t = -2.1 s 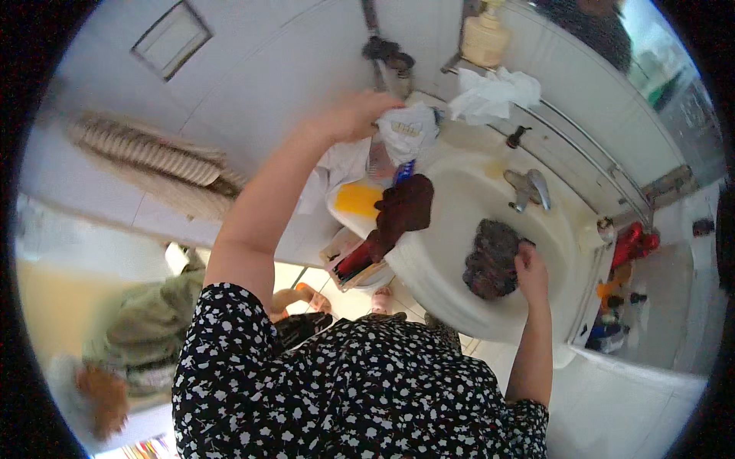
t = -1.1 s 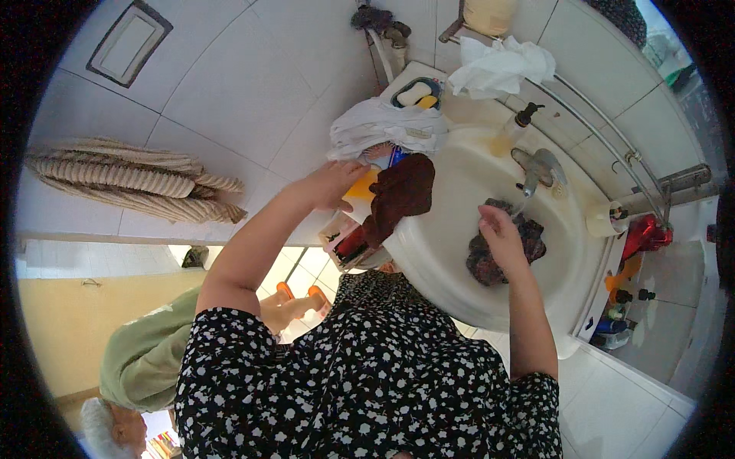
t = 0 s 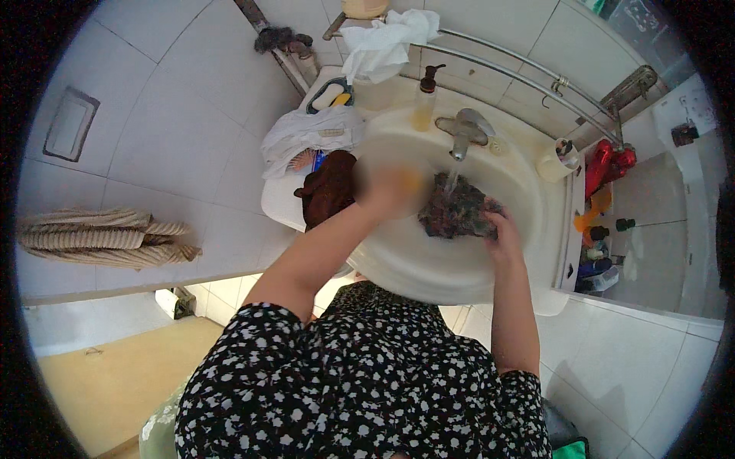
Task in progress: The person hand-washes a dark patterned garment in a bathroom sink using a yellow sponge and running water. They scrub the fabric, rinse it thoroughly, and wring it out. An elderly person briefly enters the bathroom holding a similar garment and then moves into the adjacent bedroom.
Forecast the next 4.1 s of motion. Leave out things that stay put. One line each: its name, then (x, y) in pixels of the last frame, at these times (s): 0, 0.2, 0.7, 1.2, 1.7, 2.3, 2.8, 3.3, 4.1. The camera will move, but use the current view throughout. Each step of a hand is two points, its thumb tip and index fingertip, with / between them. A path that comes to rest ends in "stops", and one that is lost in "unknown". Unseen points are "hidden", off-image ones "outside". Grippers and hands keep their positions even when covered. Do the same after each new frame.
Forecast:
dark patterned garment: (459, 210) (466, 214) (463, 211) (460, 219) (439, 196) (459, 212) (431, 194) (424, 183) (460, 210)
yellow soap bar: (407, 181) (406, 183) (510, 221) (543, 234) (548, 246) stops
left hand: (411, 202)/(413, 168) (406, 199)/(411, 172) (500, 243)/(507, 205) (452, 204)/(440, 191) (439, 187)/(436, 177) (423, 204)/(434, 169) (426, 164)/(434, 165) (398, 132)/(409, 136) (447, 263)/(455, 236)
right hand: (488, 213)/(488, 198) (506, 218)/(509, 201) (504, 219)/(503, 207) (527, 238)/(556, 217) (439, 224)/(460, 187) (483, 205)/(477, 190) (457, 210)/(470, 177) (492, 196)/(493, 188) (486, 182)/(459, 182)

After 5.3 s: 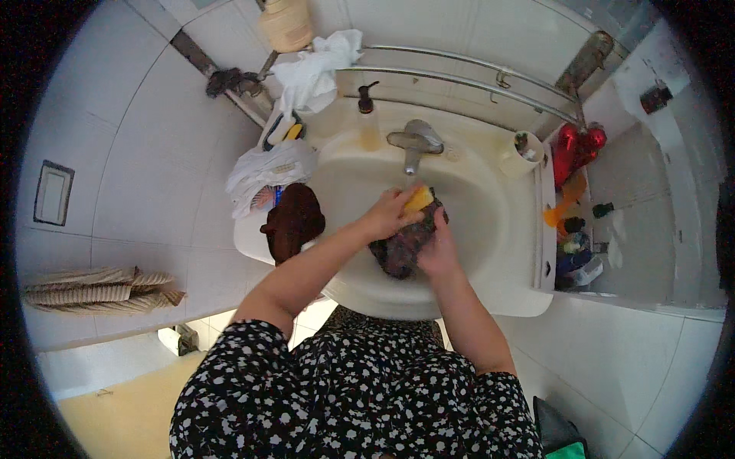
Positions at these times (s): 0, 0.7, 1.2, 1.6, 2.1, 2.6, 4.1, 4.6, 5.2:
dark patterned garment: (408, 239) (395, 236) (423, 229) (424, 238) (429, 254) (436, 228) (465, 195) (443, 203) (433, 191)
yellow soap bar: (418, 201) (392, 195) (379, 228) (368, 230) (379, 243) (404, 225) (397, 243) (373, 224) (385, 227)
left hand: (425, 223)/(426, 189) (399, 211)/(398, 190) (378, 219)/(400, 218) (367, 223)/(389, 219) (371, 252)/(411, 239) (413, 253)/(411, 207) (391, 215)/(416, 222) (372, 209)/(398, 208) (386, 218)/(406, 195)
right hand: (442, 209)/(420, 204) (430, 204)/(401, 197) (459, 194)/(427, 188) (465, 211)/(433, 200) (446, 215)/(416, 217) (457, 213)/(433, 203) (550, 153)/(513, 136) (519, 161)/(482, 148) (496, 152)/(458, 143)

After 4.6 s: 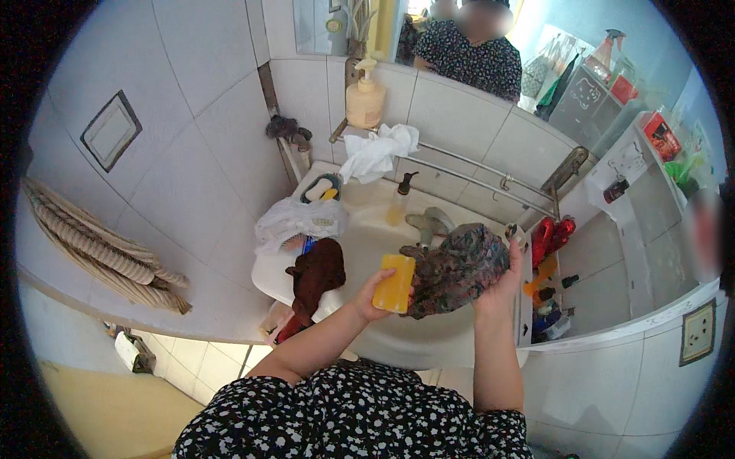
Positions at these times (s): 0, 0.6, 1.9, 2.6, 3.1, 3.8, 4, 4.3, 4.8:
dark patterned garment: (459, 267) (455, 258) (445, 252) (410, 277) (416, 232) (405, 276) (411, 292) (390, 288) (412, 288)
yellow soap bar: (394, 283) (405, 286) (417, 314) (374, 258) (353, 229) (369, 310) (413, 274) (425, 274) (390, 279)
left hand: (395, 271)/(413, 274) (408, 279)/(421, 265) (413, 319)/(432, 297) (376, 248)/(402, 228) (340, 211)/(389, 176) (388, 305)/(402, 287) (424, 288)/(421, 256) (432, 285)/(426, 253) (372, 253)/(399, 260)
right hand: (514, 240)/(490, 231) (500, 234)/(477, 226) (492, 229)/(476, 222) (441, 264)/(429, 264) (409, 271)/(380, 281) (434, 244)/(414, 239) (434, 256)/(411, 252) (436, 273)/(414, 265) (429, 265)/(406, 264)

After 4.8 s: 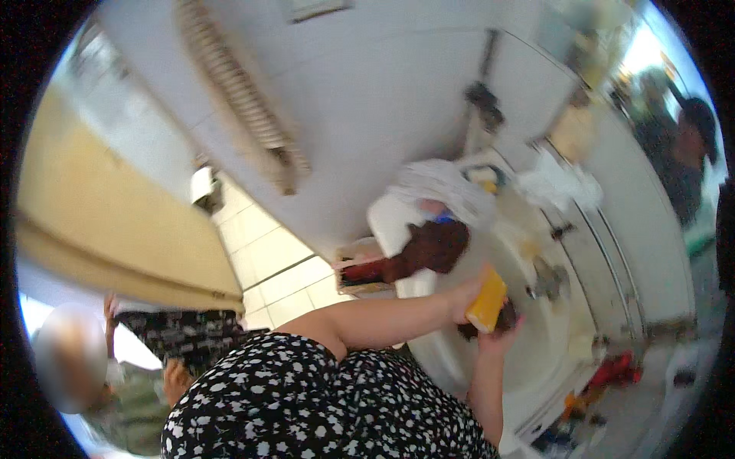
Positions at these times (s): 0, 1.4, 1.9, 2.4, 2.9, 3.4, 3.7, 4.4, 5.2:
dark patterned garment: (496, 321) (474, 334) (482, 340) (488, 304) (504, 310) (493, 323) (477, 325) (483, 327) (506, 348)
yellow soap bar: (488, 299) (519, 278) (538, 294) (510, 271) (483, 302) (468, 321) (486, 296) (517, 299) (499, 338)
left hand: (492, 265)/(507, 290) (511, 311)/(511, 269) (519, 308)/(526, 276) (507, 300)/(517, 258) (502, 305)/(501, 296) (472, 328)/(482, 323) (490, 323)/(502, 289) (521, 313)/(523, 283) (527, 297)/(542, 340)
right hand: (524, 313)/(509, 298) (510, 274)/(495, 263) (524, 278)/(505, 265) (523, 291)/(503, 271) (533, 299)/(514, 281) (534, 313)/(516, 295) (525, 313)/(520, 296) (521, 320)/(512, 303) (534, 336)/(512, 321)

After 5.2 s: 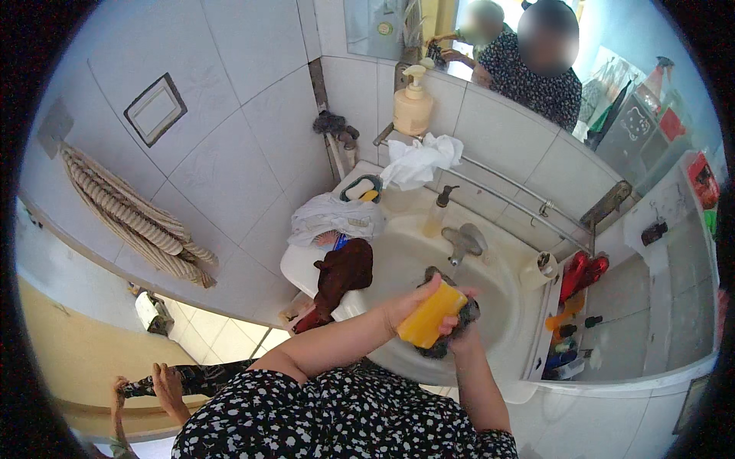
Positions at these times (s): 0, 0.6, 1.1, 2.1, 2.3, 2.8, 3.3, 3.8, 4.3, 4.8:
dark patterned garment: (455, 317) (440, 312) (439, 305) (451, 305) (445, 312) (445, 304) (441, 302) (429, 297) (443, 298) (439, 311)
yellow soap bar: (432, 313) (396, 307) (399, 285) (453, 277) (441, 280) (423, 292) (413, 286) (401, 283) (440, 266) (435, 284)
left hand: (432, 269)/(475, 294) (402, 272)/(415, 292) (386, 255)/(408, 269) (459, 283)/(450, 269) (450, 277)/(447, 278) (411, 265)/(431, 279) (395, 257)/(423, 275) (382, 259)/(409, 270) (436, 271)/(438, 266) (433, 277)/(447, 284)
right hand: (473, 293)/(446, 292) (469, 290)/(454, 285) (468, 282)/(456, 277) (478, 279)/(457, 271) (471, 284)/(450, 278) (477, 278)/(459, 272) (470, 273)/(459, 269) (451, 265)/(444, 263) (457, 269)/(443, 261) (445, 295)/(449, 283)

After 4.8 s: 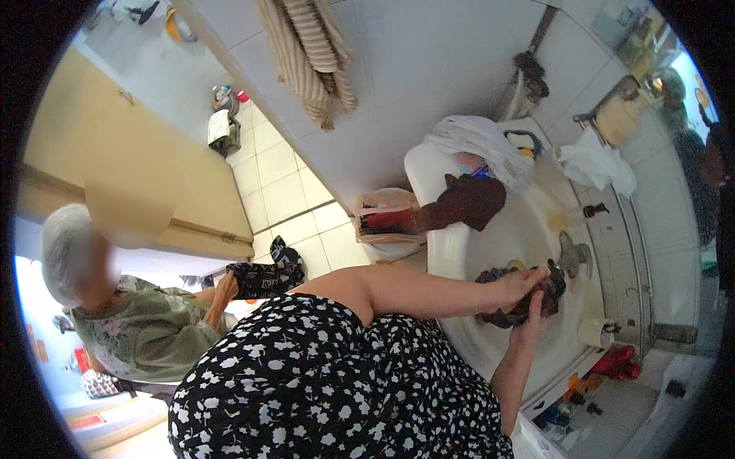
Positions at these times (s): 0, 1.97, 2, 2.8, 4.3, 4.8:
dark patterned garment: (523, 301) (522, 288) (521, 292) (544, 293) (541, 287) (532, 290)
yellow soap bar: (537, 275) (505, 255) (523, 250) (518, 265) (549, 250) (522, 250)
left hand: (547, 270)/(542, 282) (522, 236)/(523, 235) (531, 247)/(529, 240) (528, 229)/(543, 261) (567, 236)/(581, 252) (538, 242)/(555, 254)
right hand: (542, 292)/(544, 283) (554, 290)/(550, 273) (550, 292)/(548, 273) (578, 295)/(571, 275) (557, 294)/(545, 273) (523, 306)/(534, 271)

